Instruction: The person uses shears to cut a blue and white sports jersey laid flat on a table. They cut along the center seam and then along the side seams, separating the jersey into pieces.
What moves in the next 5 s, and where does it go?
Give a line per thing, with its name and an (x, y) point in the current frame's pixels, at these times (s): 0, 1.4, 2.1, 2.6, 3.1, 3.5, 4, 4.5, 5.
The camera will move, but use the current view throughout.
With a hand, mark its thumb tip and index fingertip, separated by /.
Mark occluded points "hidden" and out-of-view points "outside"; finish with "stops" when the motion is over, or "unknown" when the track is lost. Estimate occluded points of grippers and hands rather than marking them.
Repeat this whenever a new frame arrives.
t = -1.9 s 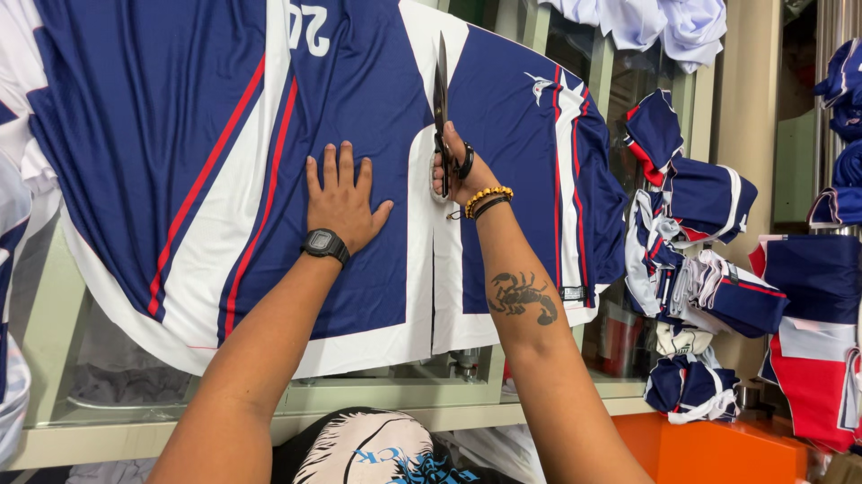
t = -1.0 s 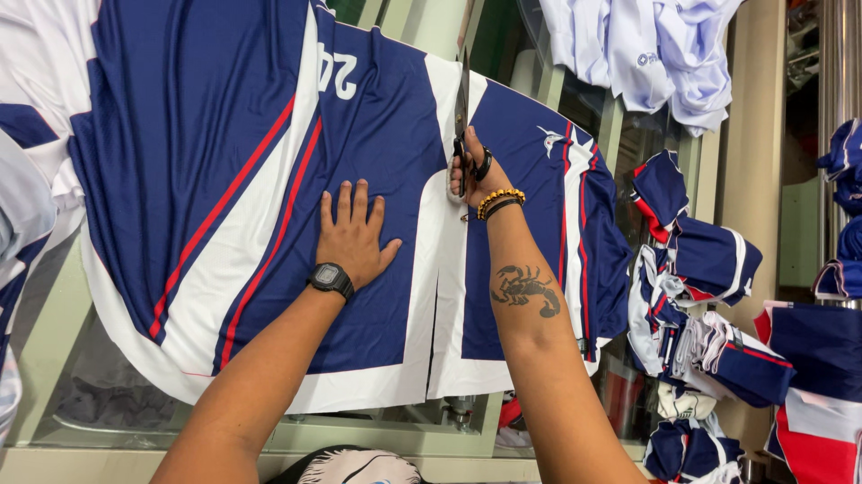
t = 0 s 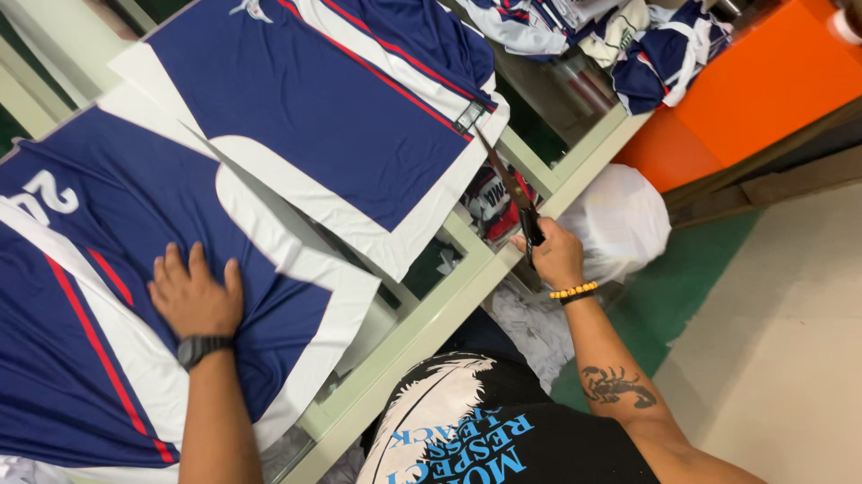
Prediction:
black-handled shears: (516, 195) (501, 301) (493, 287) (501, 264) (488, 253) (494, 263) (485, 272) (468, 268) (465, 272)
navy jersey fabric with number 24: (141, 309) (214, 388) stops
left hand: (236, 249)/(193, 232) (412, 285)/(399, 261) (434, 299)/(419, 276) (445, 275)/(431, 253) (448, 275)/(432, 251) (452, 285)/(436, 261) (444, 302)/(427, 279) (444, 310)/(426, 287) (438, 311)/(421, 288)
right hand: (510, 239)/(534, 230) (534, 335)/(536, 338) (525, 316)/(532, 323) (531, 289)/(539, 298) (515, 279)/(525, 291) (520, 292)/(533, 299) (516, 298)/(526, 307) (499, 294)/(512, 305) (488, 301)/(506, 308)

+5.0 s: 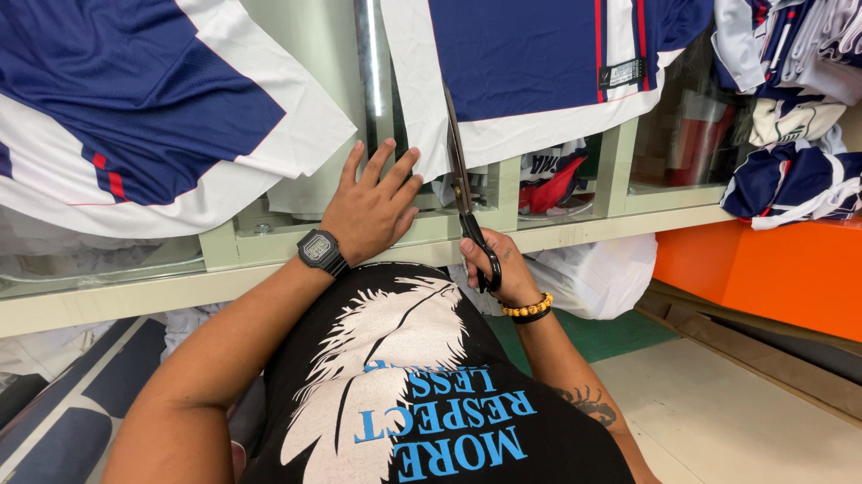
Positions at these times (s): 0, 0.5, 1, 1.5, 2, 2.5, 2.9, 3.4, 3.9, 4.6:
black-handled shears: (463, 199) (460, 178) (456, 184) (401, 162) (388, 147) (386, 117) (386, 116) (382, 86) (389, 93) (370, 48)
left hand: (413, 212)/(416, 179) (409, 216)/(412, 182) (408, 227)/(411, 194) (356, 91)/(344, 60) (345, 89)/(332, 56) (349, 84)/(337, 51) (356, 86)/(342, 53) (355, 92)/(342, 59) (360, 99)/(348, 67) (353, 93)/(339, 59)
right hand: (462, 241)/(468, 257) (468, 217)/(464, 237) (459, 224)/(461, 243) (412, 196)/(412, 219) (392, 185)/(398, 208) (396, 148)/(395, 181) (384, 150)/(397, 180) (393, 113)/(393, 152) (388, 126)/(400, 159) (378, 74)/(385, 120)

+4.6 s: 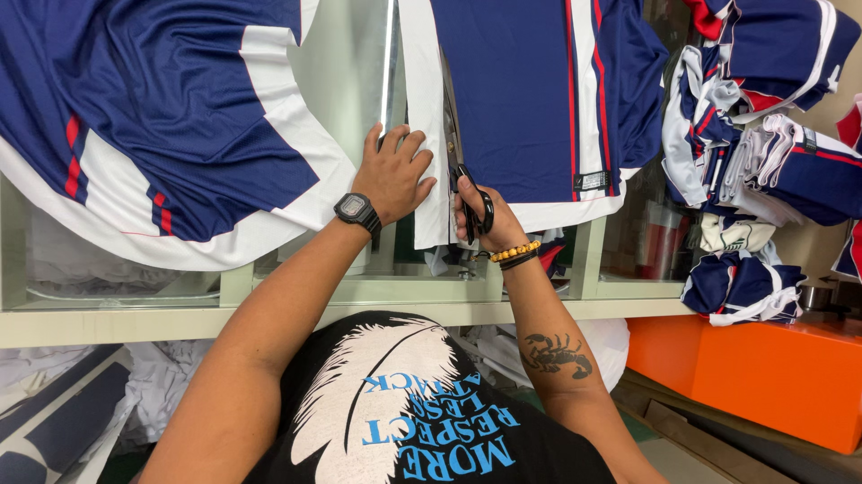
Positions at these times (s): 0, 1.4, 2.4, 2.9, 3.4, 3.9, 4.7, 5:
black-handled shears: (457, 155) (423, 111) (414, 90) (417, 79) (430, 72) (434, 71) (436, 51) (440, 45)
white fabric strip: (428, 128) (428, 128) (428, 128) (428, 128) (361, 106) (390, 135) (393, 128) (410, 134)
left hand: (431, 182)/(426, 158) (400, 92)/(393, 54) (384, 96)/(374, 61) (381, 94)/(371, 60) (375, 94)/(362, 59) (376, 99)/(365, 64) (388, 65)/(370, 34) (387, 71)/(370, 39)
right hand: (461, 172)/(456, 203) (426, 124)/(420, 165) (419, 98)/(420, 139) (419, 89)/(430, 128) (436, 88)/(452, 121) (445, 88)/(457, 119) (455, 62)/(464, 98) (459, 55)/(469, 89)

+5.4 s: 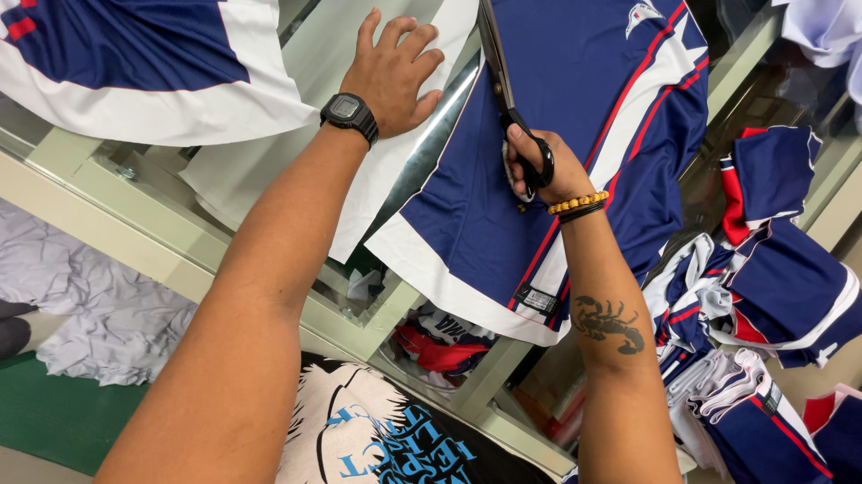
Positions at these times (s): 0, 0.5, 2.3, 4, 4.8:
black-handled shears: (505, 101) (519, 97) (512, 86) (454, 392) (342, 322)
navy jersey panel with marlin logo: (572, 141) (572, 141) (572, 141) (496, 249) (472, 267)
white fabric strip: (391, 148) (388, 155) (381, 170) hidden hidden
left hand: (436, 93)/(439, 55) (432, 100)/(432, 62) (425, 114)/(426, 80) outside (360, 174)/(389, 143)
right hand: (512, 124)/(513, 157) (524, 128)/(541, 158) (521, 106)/(537, 136) (384, 394)/(417, 392) (304, 370)/(305, 371)

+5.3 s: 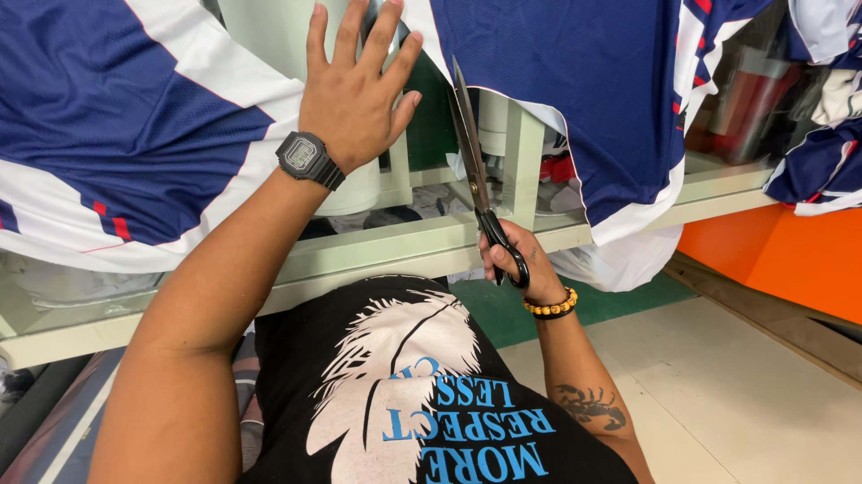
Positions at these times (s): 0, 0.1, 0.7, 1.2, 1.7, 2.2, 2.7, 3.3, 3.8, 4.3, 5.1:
black-handled shears: (478, 188) (477, 187) (478, 184) (475, 184) (471, 189) (468, 195) (468, 188) (465, 197) (457, 187) (468, 187) (497, 155)
left hand: (409, 97)/(411, 43) (409, 97)/(411, 44) (409, 91)/(411, 39) (407, 93)/(409, 39) (404, 97)/(403, 47) (401, 102)/(398, 55) (403, 95)/(405, 46) (421, 86)/(417, 92) (420, 103)/(420, 107) (437, 103)/(436, 106) (472, 94)/(465, 100)
right hand: (493, 250)/(483, 247) (493, 248)/(482, 245) (495, 246)/(483, 245) (487, 245)/(480, 246) (486, 250)/(477, 250) (481, 251)/(477, 255) (475, 243)/(476, 249) (477, 254)/(471, 255) (467, 243)/(463, 248) (472, 240)/(471, 248) (505, 206)/(494, 217)

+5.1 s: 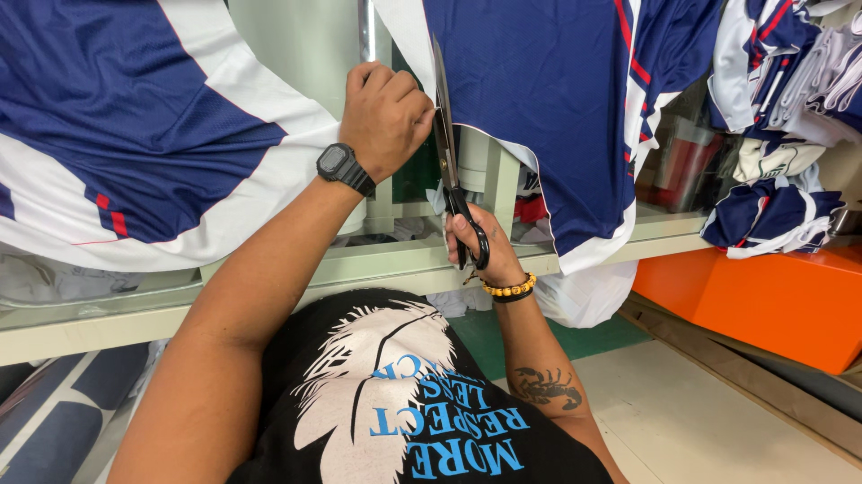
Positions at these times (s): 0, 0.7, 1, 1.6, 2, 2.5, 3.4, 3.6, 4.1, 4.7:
black-handled shears: (450, 168) (454, 158) (456, 156) (462, 139) (466, 138) (479, 128) (483, 104) (484, 98) (483, 96) (503, 70)
left hand: (427, 107)/(420, 111) (434, 113)/(427, 116) (437, 111)/(429, 114) (423, 52)/(410, 29) (430, 62)/(415, 42) (445, 70)/(431, 48) (455, 83)/(447, 57) (460, 82)/(449, 58) (465, 79)/(451, 53) (466, 49)/(451, 19)
right hand: (456, 216)/(447, 230) (465, 208)/(452, 222) (457, 207)/(456, 224) (475, 185)/(464, 204) (477, 181)/(466, 202) (489, 167)/(476, 190) (494, 140)/(480, 168) (494, 133)/(480, 161) (482, 131)/(478, 158) (520, 103)/(510, 132)

